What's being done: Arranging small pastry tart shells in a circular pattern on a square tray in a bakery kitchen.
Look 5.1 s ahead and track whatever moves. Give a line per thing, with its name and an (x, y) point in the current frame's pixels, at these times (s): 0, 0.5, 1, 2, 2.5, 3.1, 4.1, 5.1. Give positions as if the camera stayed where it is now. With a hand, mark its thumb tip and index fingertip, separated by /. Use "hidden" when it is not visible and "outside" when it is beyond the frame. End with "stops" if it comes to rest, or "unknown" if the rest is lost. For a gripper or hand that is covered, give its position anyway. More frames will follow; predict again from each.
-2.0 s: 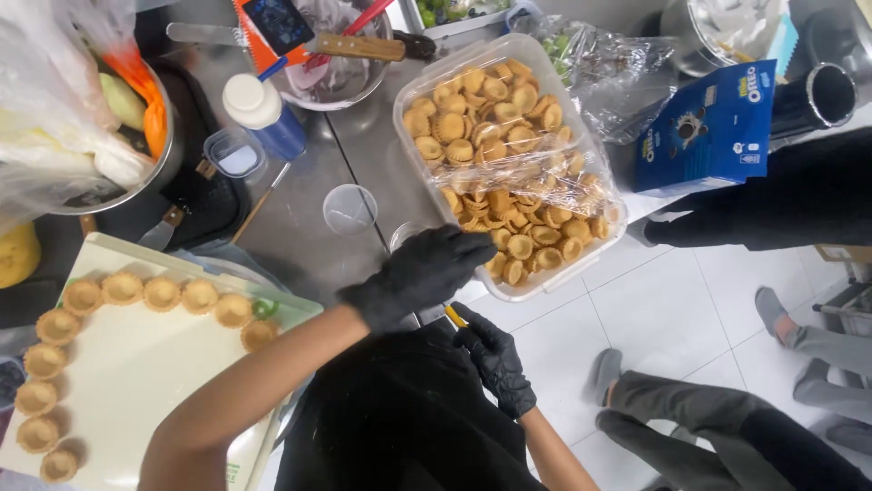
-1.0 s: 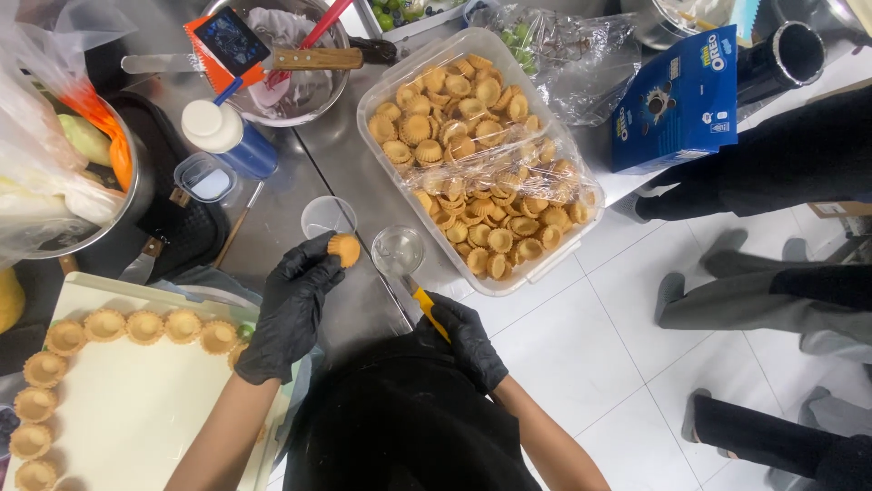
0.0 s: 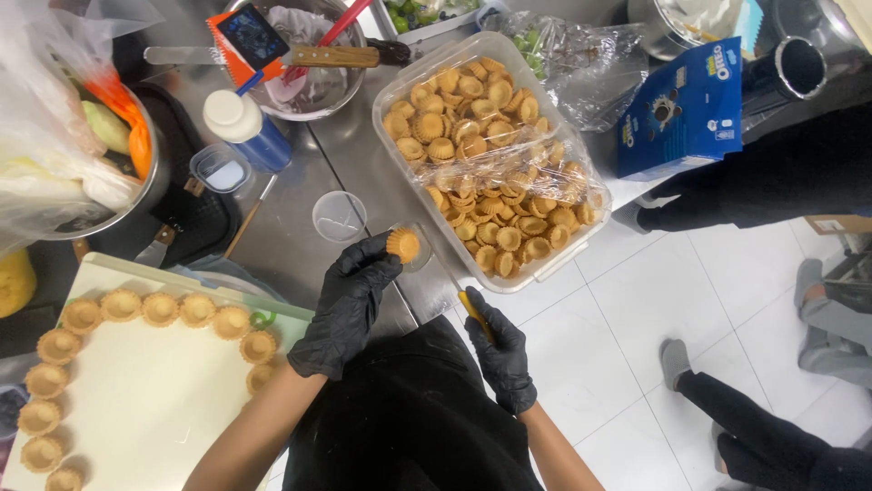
yellow-handled knife: (462, 296) (440, 292) (438, 296) (443, 304) (438, 294) (417, 268) (425, 274) (440, 283)
small tart shell: (403, 245) (185, 433) (217, 450) hidden hidden hidden hidden hidden
small tart shell: hidden hidden hidden hidden hidden (485, 197) (393, 168) (394, 223)
left hand: (388, 264)/(388, 241) (218, 469)/(218, 434) (234, 484)/(239, 454) (479, 187)/(485, 181) (479, 191)/(490, 174) (480, 203)/(492, 184) (380, 186)/(380, 154) (383, 239)/(387, 216)
right hand: (467, 326)/(470, 298) (458, 324)/(453, 295) (457, 325)/(452, 296) (459, 333)/(454, 309) (453, 320)/(447, 298) (426, 289)/(424, 267) (435, 288)/(425, 277) (454, 327)/(458, 299)

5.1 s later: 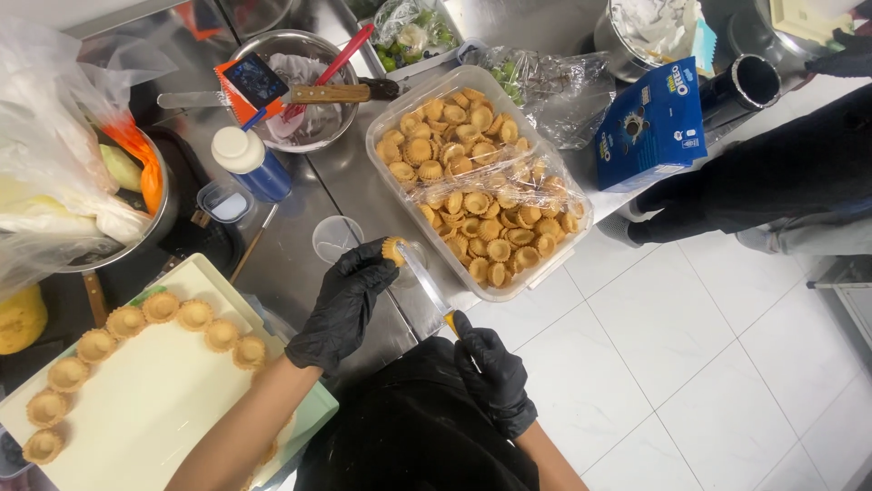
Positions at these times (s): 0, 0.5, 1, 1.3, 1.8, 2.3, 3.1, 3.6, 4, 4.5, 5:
yellow-handled knife: (441, 306) (466, 300) (476, 306) (450, 298) (446, 295) (454, 295) (456, 331) (448, 329) (415, 299) (416, 305) (432, 316)
square cream tray: (161, 409) (161, 409) (161, 409) (161, 409) (161, 409) (171, 439) (150, 438) stops
small tart shell: (395, 251) (397, 266) (129, 479) outside outside outside stops
small tart shell: hidden hidden hidden hidden hidden hidden hidden hidden (441, 213) (339, 249) (376, 258)
left hand: (385, 266)/(388, 245) (374, 284)/(380, 262) outside/(122, 483) outside outside outside (433, 248)/(438, 237) (452, 226)/(460, 211) (426, 219)/(434, 202) (324, 258)/(330, 245) (360, 270)/(371, 254)
right hand: (458, 348)/(460, 319) (486, 336)/(479, 313) (492, 328)/(465, 321) (469, 318)/(441, 313) (463, 316)/(438, 312) (471, 313)/(446, 308) (487, 346)/(473, 334) (475, 347)/(461, 338) (429, 324)/(427, 296) (432, 324)/(424, 313) (453, 352)/(449, 333)

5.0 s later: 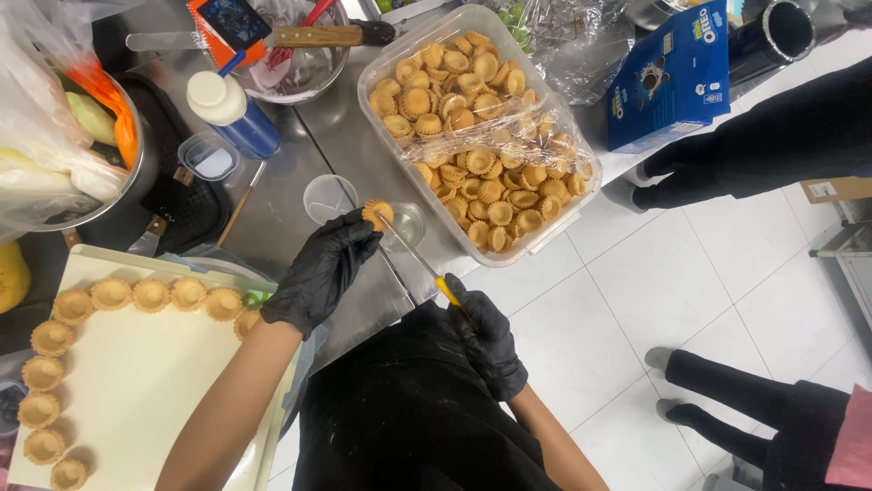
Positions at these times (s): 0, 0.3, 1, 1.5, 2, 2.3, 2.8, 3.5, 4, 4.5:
yellow-handled knife: (436, 277) (441, 271) (434, 267) (419, 246) (441, 271) (428, 305) (423, 271) (415, 267) (410, 286) (437, 292)
small tart shell: (377, 214) (387, 218) (139, 434) outside hidden hidden hidden hidden hidden hidden
small tart shell: hidden hidden hidden hidden hidden hidden (458, 175) (322, 221) (350, 222) (277, 281)
left hand: (361, 226)/(373, 210) (371, 227)/(385, 213) (159, 463)/(134, 445) outside (200, 441)/(187, 417) (424, 242)/(438, 215) (454, 193)/(457, 169) (305, 234)/(307, 212) (331, 239)/(334, 215) (243, 314)/(247, 279)
right hand: (457, 313)/(453, 294) (459, 317)/(462, 300) (451, 300)/(444, 276) (445, 279)/(437, 254) (464, 300)/(457, 279) (452, 330)/(444, 304) (442, 300)/(436, 273) (439, 291)/(428, 279) (439, 336)/(431, 294) (448, 329)/(445, 296)

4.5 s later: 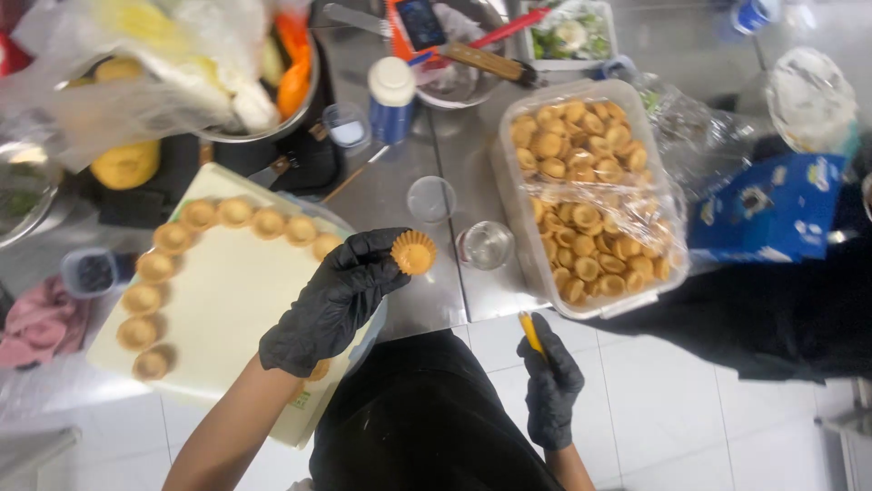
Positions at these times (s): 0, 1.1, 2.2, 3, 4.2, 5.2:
yellow-handled knife: (525, 316) (450, 289) (507, 299) (500, 294) (477, 293) (473, 296)
small tart shell: (413, 252) (175, 414) (162, 390) stops
small tart shell: hidden hidden (583, 216) (439, 241) (130, 369) (79, 366)
left hand: (383, 269)/(394, 240) (179, 426)/(155, 393) (571, 225)/(572, 214) (424, 249)/(425, 245) (190, 376)/(167, 358) (173, 397)/(118, 335)
right hand: (523, 354)/(533, 323) (489, 313)/(469, 285) (502, 335)/(504, 307) (511, 334)/(504, 310) (510, 331)/(493, 303) (506, 338)/(490, 298)

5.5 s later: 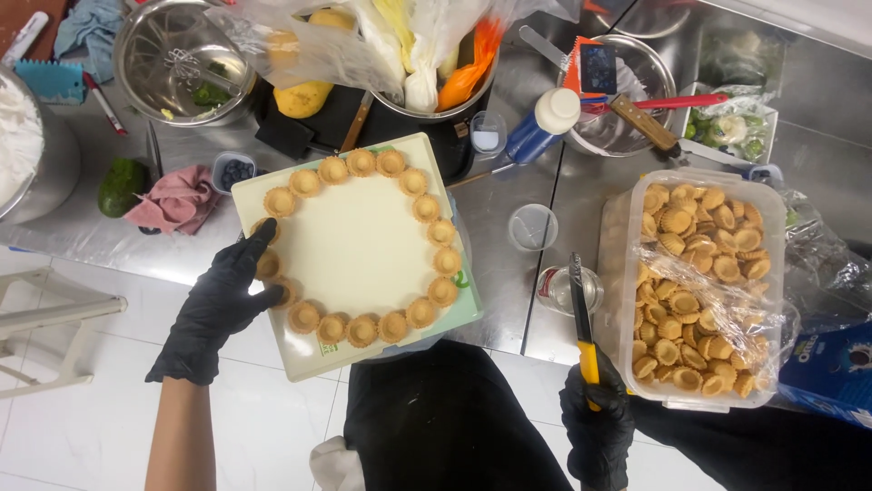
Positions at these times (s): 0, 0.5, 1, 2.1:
yellow-handled knife: (585, 337) (596, 350) (602, 327) (563, 283)
left hand: (284, 297)/(269, 224) (281, 270)/(284, 200) (282, 262)/(273, 198) (374, 340)/(355, 279)
right hand: (595, 389)/(583, 348) (601, 404)/(593, 370) (589, 374)/(597, 347) (399, 317)/(415, 260)

